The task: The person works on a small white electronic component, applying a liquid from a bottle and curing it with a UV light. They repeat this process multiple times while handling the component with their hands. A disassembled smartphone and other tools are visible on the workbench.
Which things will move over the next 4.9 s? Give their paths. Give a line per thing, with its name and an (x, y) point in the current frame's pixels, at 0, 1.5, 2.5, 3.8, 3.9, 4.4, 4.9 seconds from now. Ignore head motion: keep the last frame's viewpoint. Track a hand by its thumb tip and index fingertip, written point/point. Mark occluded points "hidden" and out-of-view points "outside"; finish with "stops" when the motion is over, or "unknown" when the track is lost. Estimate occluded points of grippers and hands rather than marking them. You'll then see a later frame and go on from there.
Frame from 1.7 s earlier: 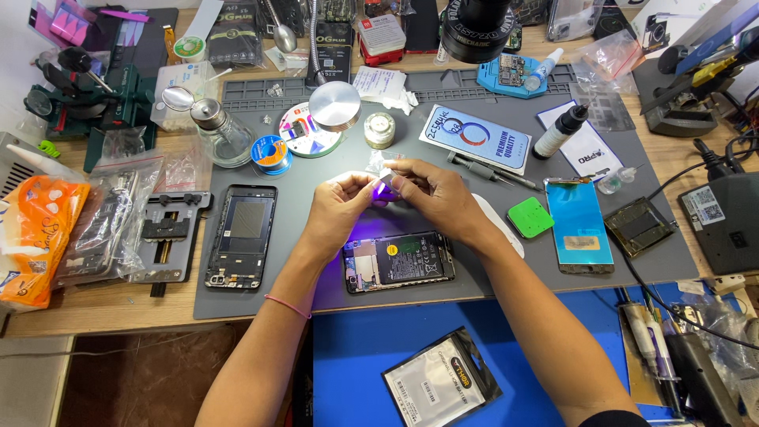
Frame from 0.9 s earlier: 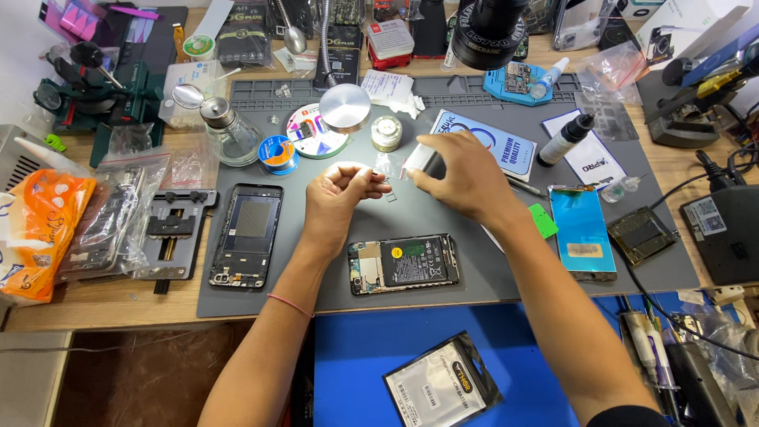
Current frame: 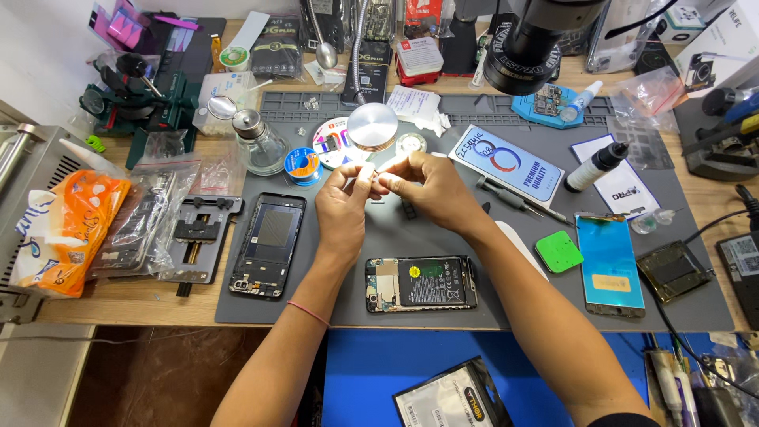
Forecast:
tiny white electronic component: (375, 176) (388, 178) (388, 178) (395, 183) (397, 183) (397, 180) (390, 175)
left hand: (368, 169)/(371, 169) (381, 177)/(389, 176) (383, 177)/(386, 176) (392, 186)/(391, 175) (394, 189)/(391, 179) (393, 191)/(394, 176) (385, 182)/(387, 171)
right hand: (383, 183)/(383, 175) (397, 179)/(398, 182) (398, 179)/(393, 183) (395, 180)/(393, 182) (396, 180)/(395, 184) (397, 182)/(398, 187) (396, 181)/(396, 178)

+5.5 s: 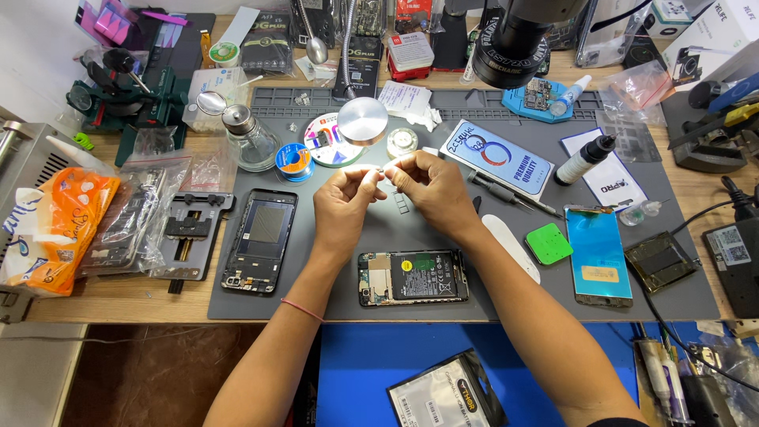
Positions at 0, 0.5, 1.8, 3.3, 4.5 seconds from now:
tiny white electronic component: (381, 171) (380, 173) (380, 174) (369, 197) (381, 170)
left hand: (377, 174)/(378, 168) (374, 175)/(379, 174) (373, 173)/(381, 177) (356, 189)/(354, 188) (373, 183)/(374, 173)
right hand: (389, 171)/(391, 172) (385, 172)/(389, 169) (387, 180)/(389, 172) (393, 198)/(397, 197) (388, 169)/(390, 168)

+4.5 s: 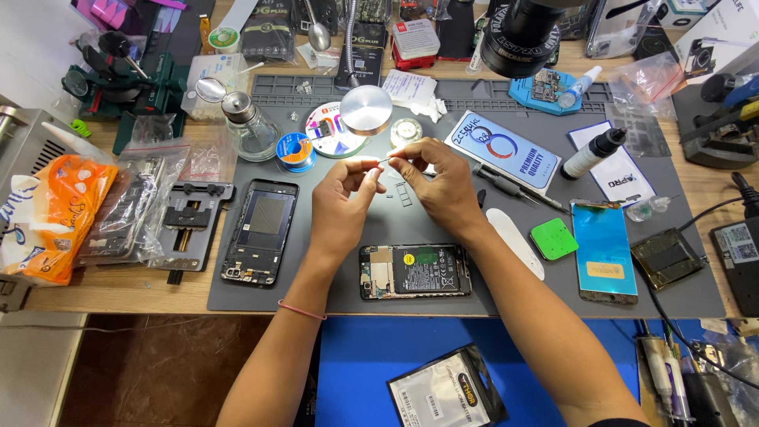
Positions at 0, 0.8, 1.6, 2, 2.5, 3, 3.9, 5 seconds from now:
black glue bottle with white label: (593, 153) (593, 153) (593, 153) (593, 153) (593, 153) (593, 153) (593, 153) (617, 151)
left hand: (376, 174)/(377, 164) (374, 168)/(375, 159) (366, 165)/(373, 160) (371, 164)/(376, 159) (364, 161)/(369, 157) stops
right hand: (392, 160)/(393, 160) (381, 174)/(387, 172) (389, 163)/(393, 158) (388, 165)/(394, 160) (385, 170)/(388, 160) (384, 174)/(387, 163) (419, 143)/(417, 136) (597, 154)/(636, 157)

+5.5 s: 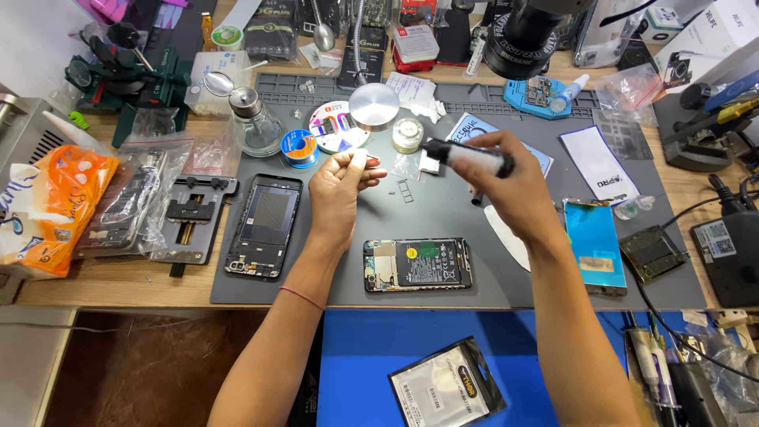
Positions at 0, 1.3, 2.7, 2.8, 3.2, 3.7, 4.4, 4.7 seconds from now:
black glue bottle with white label: (468, 158) (448, 146) stops
tiny white electronic component: (371, 158) (385, 160) stops
left hand: (362, 156)/(365, 158) (372, 158)/(379, 156) stops
right hand: (451, 167)/(468, 147) (431, 140)/(431, 132) stops

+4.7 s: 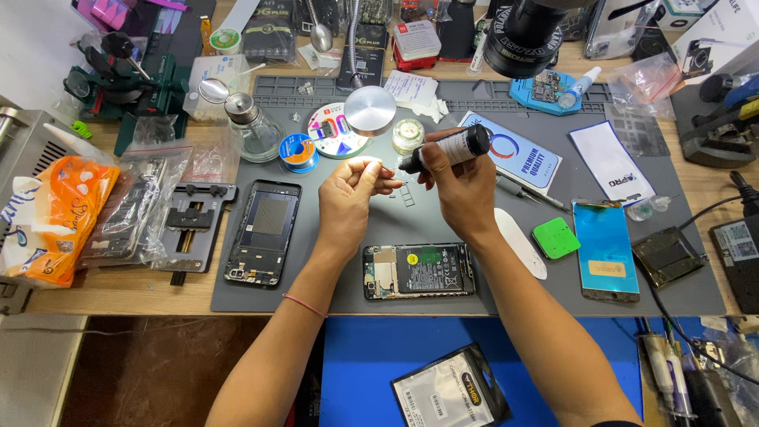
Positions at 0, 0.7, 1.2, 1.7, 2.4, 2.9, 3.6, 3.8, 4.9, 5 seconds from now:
black glue bottle with white label: (448, 149) (449, 150) (449, 150) (466, 139) (450, 142) stops
tiny white electronic component: (387, 167) (386, 167) (386, 167) (384, 167) (383, 166) (383, 165) (384, 165) (384, 165) (369, 159) (371, 158)
left hand: (376, 164)/(383, 161) (373, 163)/(380, 161) (374, 164)/(380, 161) (374, 164)/(378, 167) (375, 164)/(377, 165) (374, 163)/(377, 164) (374, 163)/(378, 165) (374, 163)/(377, 164) (358, 161)/(365, 160) (360, 161)/(366, 159)
right hand: (428, 144)/(425, 139) (427, 144)/(427, 139) (427, 144)/(426, 138) (456, 127)/(448, 128) (443, 132)/(435, 132) (441, 131)/(435, 132) (441, 131)/(434, 132) (441, 131)/(435, 133) (452, 119)/(447, 123) (456, 120)/(452, 127)

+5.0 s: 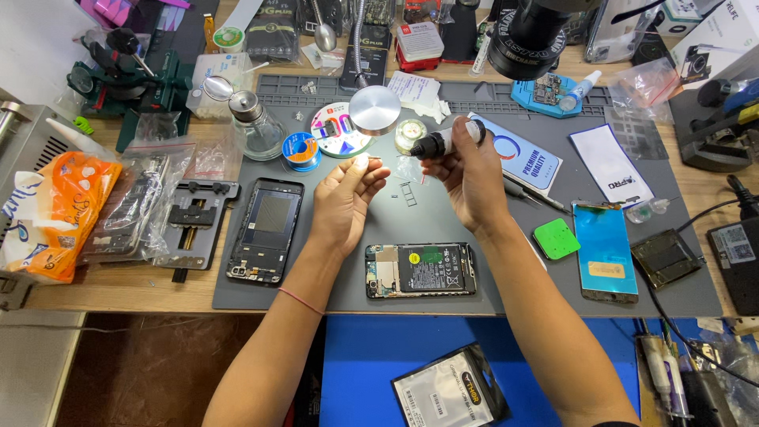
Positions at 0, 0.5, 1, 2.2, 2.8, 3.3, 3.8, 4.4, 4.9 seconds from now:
small white UV curing light: hidden (436, 158) (436, 158) (437, 153) (414, 169) (418, 166) (419, 173) (413, 169) (411, 170)
black glue bottle with white label: (451, 139) (506, 180) (614, 145) (596, 142) stops
tiny white electronic component: (374, 158) (376, 160) (375, 160) (391, 169) (402, 177) stops
left hand: (363, 161)/(369, 158) (366, 161)/(368, 159) (364, 160)/(368, 161) (382, 166)/(385, 165) (400, 178)/(404, 174) (397, 175)/(401, 173) (399, 176)/(401, 174) (393, 173)/(395, 171) (394, 174)/(395, 171)
right hand: (459, 120)/(455, 128) (512, 185)/(505, 167) (605, 148)/(635, 126) (436, 174)/(437, 134) (420, 180)/(407, 155) (419, 172)/(415, 152) (413, 178)/(418, 164) (423, 166)/(420, 172) (419, 171)/(419, 170)

